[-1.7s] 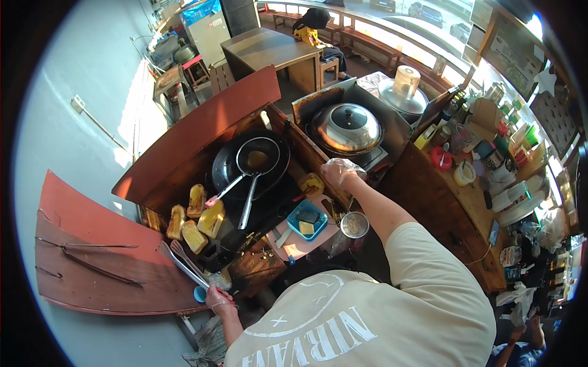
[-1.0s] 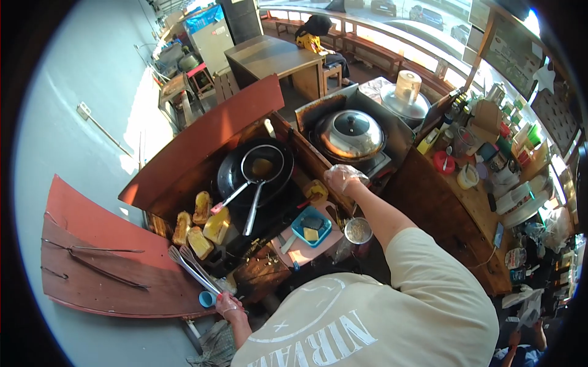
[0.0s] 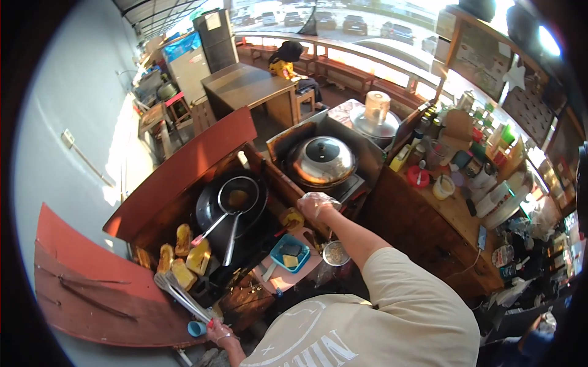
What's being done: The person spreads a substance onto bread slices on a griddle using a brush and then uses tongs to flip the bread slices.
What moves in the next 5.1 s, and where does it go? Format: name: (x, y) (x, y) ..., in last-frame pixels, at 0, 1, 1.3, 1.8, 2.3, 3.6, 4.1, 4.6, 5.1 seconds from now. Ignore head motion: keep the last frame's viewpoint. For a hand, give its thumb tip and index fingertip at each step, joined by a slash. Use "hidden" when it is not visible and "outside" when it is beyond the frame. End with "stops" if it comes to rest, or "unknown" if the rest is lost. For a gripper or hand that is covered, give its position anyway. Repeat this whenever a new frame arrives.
metal tongs with red grips: (187, 301) (186, 293) (185, 293) (185, 292) (185, 294) (186, 291) stops

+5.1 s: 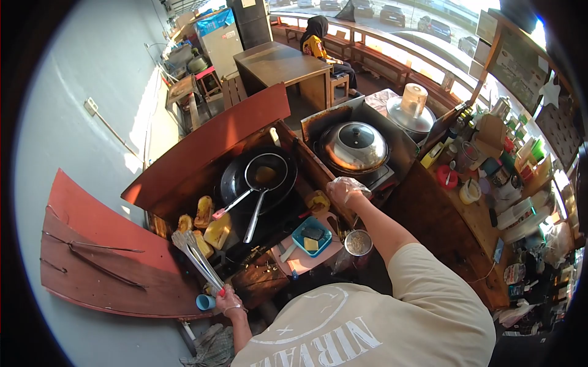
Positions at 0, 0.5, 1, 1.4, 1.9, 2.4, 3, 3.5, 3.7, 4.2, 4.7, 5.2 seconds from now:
metal tongs with red grips: (201, 262) (200, 261) (201, 261) (199, 265) (199, 266) (201, 265) (204, 259) (182, 276) (182, 280) (179, 255) (168, 238) (169, 264)
left hand: (226, 285)/(226, 288) (223, 284)/(226, 288) (225, 285)/(228, 291) (223, 287)/(227, 294) (221, 288)/(228, 295) (227, 288)/(229, 292) (222, 287)/(228, 291) (193, 300)/(204, 308) (188, 298)/(200, 307) (180, 265)/(187, 274) (169, 260)/(164, 257) (169, 285)/(161, 277)

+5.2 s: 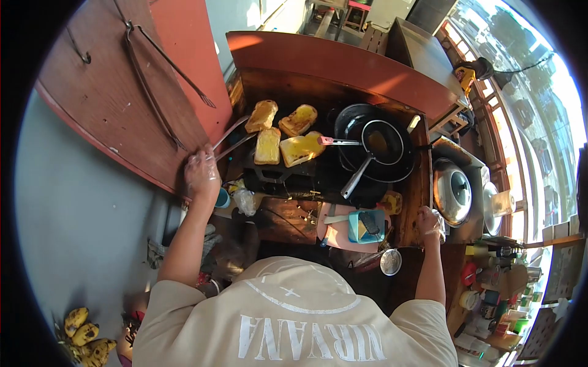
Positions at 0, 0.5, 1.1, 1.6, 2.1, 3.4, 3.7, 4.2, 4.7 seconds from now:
metal tongs with red grips: (230, 142) (236, 157) (234, 134) (237, 120) (250, 136) (272, 141) (278, 133) (282, 115) (268, 133)
toasted buttered bread slice: (298, 120) (298, 120) (298, 120) (298, 120) (298, 120) (298, 120) (306, 114) (304, 104) (304, 119)
left hand: (209, 163)/(207, 148) (226, 177)/(227, 192) (222, 152)/(217, 159) (227, 139)/(221, 139) (231, 155)/(228, 157) (254, 144)/(255, 149) (266, 138)/(263, 150) (259, 130)/(258, 120) (237, 146)/(245, 130)

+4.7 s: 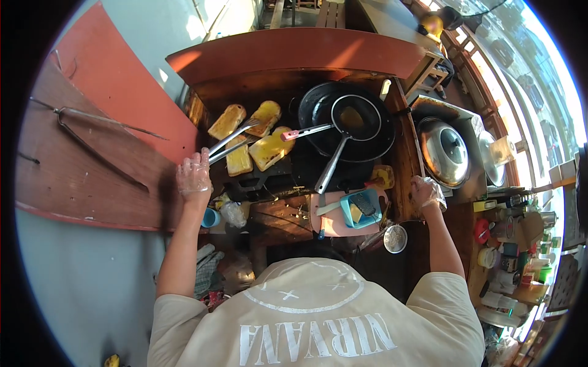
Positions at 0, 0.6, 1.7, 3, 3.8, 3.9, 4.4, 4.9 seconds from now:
metal tongs with red grips: (228, 146) (215, 210) (209, 180) (234, 190) (241, 164) (240, 167) (228, 196) (229, 195)
left hand: (202, 169)/(204, 151) (214, 244)/(218, 249) (195, 211)/(189, 196) (218, 211)/(220, 221) (216, 184)/(216, 172) (211, 184)/(215, 172) (198, 232)/(196, 219) (212, 230)/(207, 218)

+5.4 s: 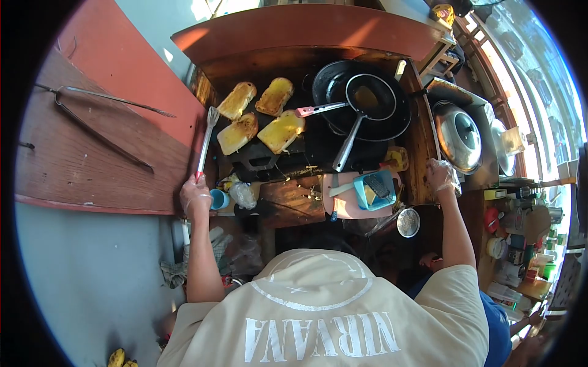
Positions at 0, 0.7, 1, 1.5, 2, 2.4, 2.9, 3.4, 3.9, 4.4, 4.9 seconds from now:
metal tongs with red grips: (205, 147) (211, 160) (220, 132) (223, 127) (216, 134) (238, 122) (248, 124) (241, 132) (248, 132) (250, 130) (253, 124)
left hand: (201, 176)/(194, 175) (201, 186)/(204, 196) (210, 152)/(212, 161) (210, 150)/(211, 159) (205, 164)/(202, 169) (225, 145)/(224, 156) (227, 144)/(229, 157) (225, 163)/(240, 169) (230, 167)/(247, 172) (234, 167)/(250, 170) (238, 164)/(254, 166)

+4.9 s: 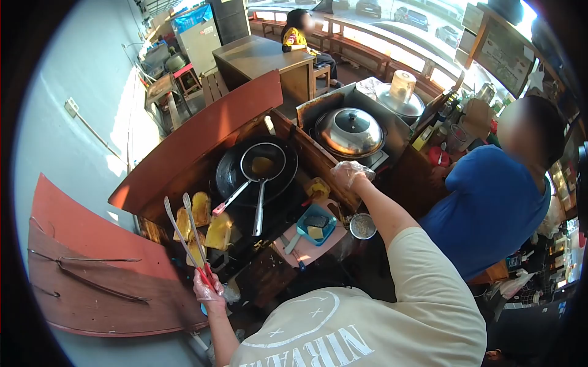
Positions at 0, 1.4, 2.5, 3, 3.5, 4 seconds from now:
metal tongs with red grips: (188, 239) (190, 240) (194, 268) (194, 270) (194, 271) (198, 275)
left hand: (195, 270)/(206, 266) (196, 274)/(205, 271) (217, 299)/(225, 300) (218, 303)/(224, 299) (218, 302)/(225, 302) (220, 303)/(227, 304)
right hand: (339, 175)/(338, 175) (338, 175)/(338, 174) outside outside outside (294, 8)/(291, 7)

